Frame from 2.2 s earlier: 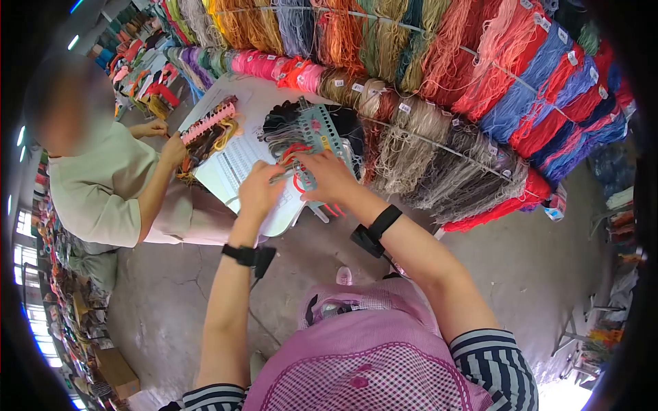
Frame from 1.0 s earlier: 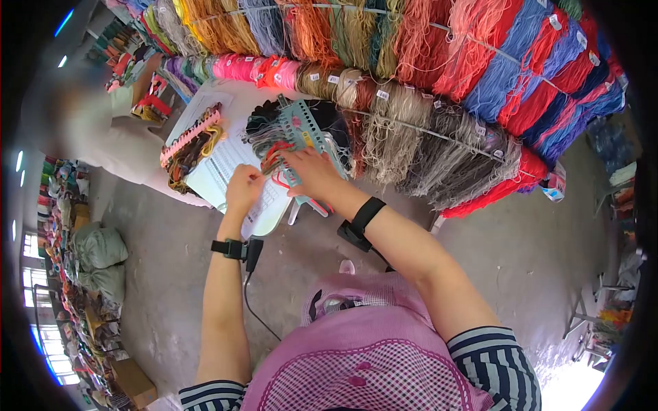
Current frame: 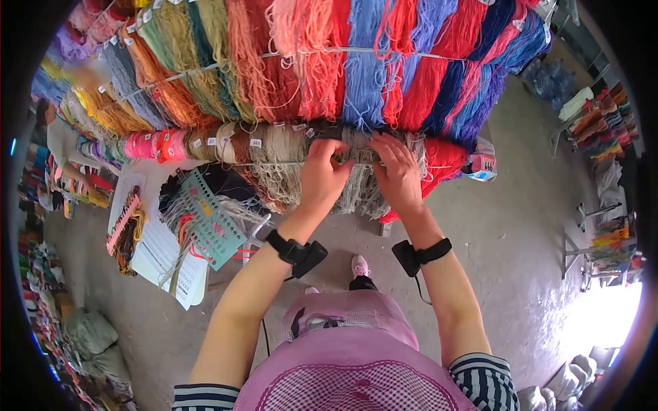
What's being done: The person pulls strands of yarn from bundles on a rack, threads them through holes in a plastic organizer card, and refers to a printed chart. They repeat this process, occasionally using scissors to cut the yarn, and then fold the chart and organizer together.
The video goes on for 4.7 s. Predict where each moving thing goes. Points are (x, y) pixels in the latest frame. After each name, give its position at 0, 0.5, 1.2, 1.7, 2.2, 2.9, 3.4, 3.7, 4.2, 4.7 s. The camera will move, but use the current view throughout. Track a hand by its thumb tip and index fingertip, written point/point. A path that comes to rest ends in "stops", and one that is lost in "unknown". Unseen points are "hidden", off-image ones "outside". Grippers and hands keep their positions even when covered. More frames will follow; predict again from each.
teal plastic organizer card: (212, 219) (212, 219) (212, 219) (212, 219) (212, 219) (202, 212) (203, 208) (204, 208) (202, 209) (214, 217)
gray yarn strands: hidden (361, 180) (361, 176) (427, 214) (403, 248) (206, 236) (210, 230) (199, 232) (171, 259) (173, 266)
left hand: (351, 161)/(346, 153) (353, 186)/(351, 184) (348, 172)/(345, 169) (322, 223)/(324, 218) (215, 253)/(219, 247) (187, 237)/(194, 233) (195, 237)/(199, 235) (170, 239)/(178, 234) (134, 279)/(138, 290) (218, 272)/(223, 264)
right hand: (379, 163)/(375, 145) (373, 175)/(372, 168) (376, 176)/(370, 178) (472, 274)/(473, 275) (364, 231)/(364, 229) (198, 237)/(196, 228) (199, 241)/(201, 226) (204, 241)/(201, 222) (202, 240)/(191, 224) (251, 227)/(243, 215)

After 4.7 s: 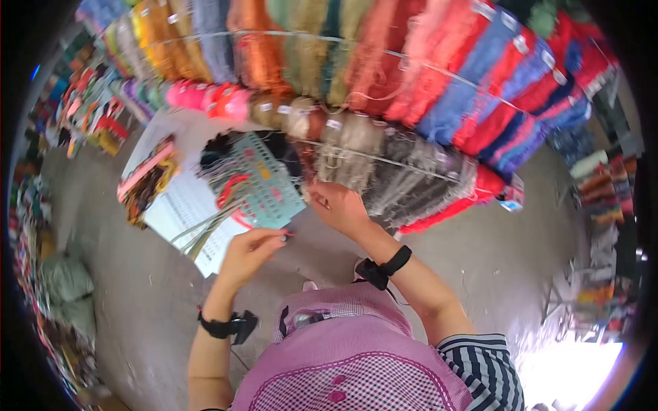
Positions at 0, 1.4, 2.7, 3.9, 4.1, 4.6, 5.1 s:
teal plastic organizer card: (265, 183) (265, 183) (265, 183) (253, 172) stops
gray yarn strands: hidden (432, 173) (467, 301) (260, 191) (261, 185) (252, 188) (207, 212)
left hand: (275, 241)/(279, 234) (419, 159)/(413, 156) (345, 218)/(344, 216) (250, 191)/(254, 187) (254, 189)/(259, 190) (233, 192)/(243, 185) (178, 225)/(180, 233)
right hand: (316, 203)/(310, 189) (446, 187)/(444, 187) (481, 345)/(481, 346) (257, 195)/(260, 182) (258, 194)/(261, 182) (257, 197)/(255, 177) (261, 196)/(247, 174)

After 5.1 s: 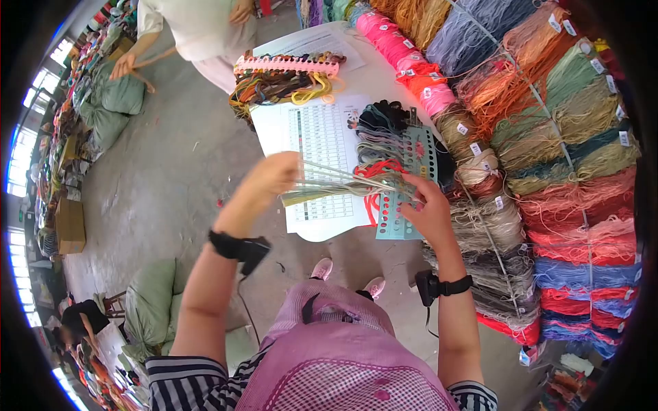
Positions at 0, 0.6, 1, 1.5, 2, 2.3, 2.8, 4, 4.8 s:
teal plastic organizer card: (409, 180) (416, 197) stops
gray yarn strands: (341, 175) (336, 192) (336, 192) hidden hidden hidden hidden hidden hidden
off-white yarn strands: hidden hidden hidden (513, 327) (501, 343) (506, 348) (515, 334) stops
left hand: (303, 165)/(297, 172) (395, 278)/(397, 276) (506, 338)/(510, 334) (514, 322)/(517, 317) (501, 339)/(503, 339) (492, 351)/(495, 352) (525, 328)/(530, 330) (508, 335)/(512, 335) (509, 336)/(512, 335)
right hand: (403, 208)/(408, 177) (454, 270)/(466, 254) (492, 347)/(499, 344) (481, 355)/(485, 353) (486, 353)/(490, 349) (509, 348)/(513, 345) (492, 328)/(507, 324) (519, 329)/(526, 328) (513, 337)/(516, 335)

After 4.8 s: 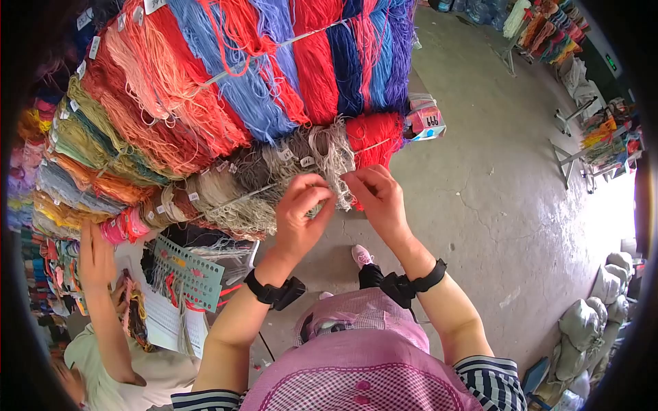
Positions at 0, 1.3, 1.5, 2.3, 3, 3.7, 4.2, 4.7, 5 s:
off-white yarn strands: (340, 185) (471, 296) (485, 310) (347, 205) (363, 213) (497, 292) (441, 272) (354, 228) (425, 236)
left hand: (333, 197)/(330, 195) (336, 197)/(332, 193) (325, 161)/(319, 159) (322, 202)/(326, 200) (327, 186)/(332, 180) (333, 179)/(323, 174) (328, 195)/(320, 198) (348, 241)/(345, 238) (340, 191)/(336, 187)
right hand: (349, 182)/(350, 175) (568, 315)/(564, 316) (530, 282)/(526, 276) (344, 207)/(336, 204) (368, 210)/(361, 206) (535, 310)/(531, 313) (445, 239)/(436, 245) (357, 224)/(349, 221) (454, 240)/(453, 237)

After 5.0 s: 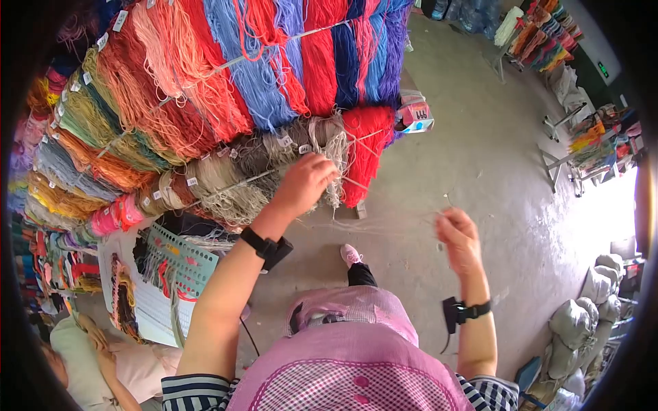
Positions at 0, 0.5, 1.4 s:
off-white yarn strands: (416, 218) (493, 293) (301, 264)
left hand: (336, 176)/(332, 172) (363, 207)/(364, 202) (239, 236)/(253, 240)
right hand: (443, 222)/(442, 219) (513, 273)/(508, 272) (441, 207)/(437, 211)

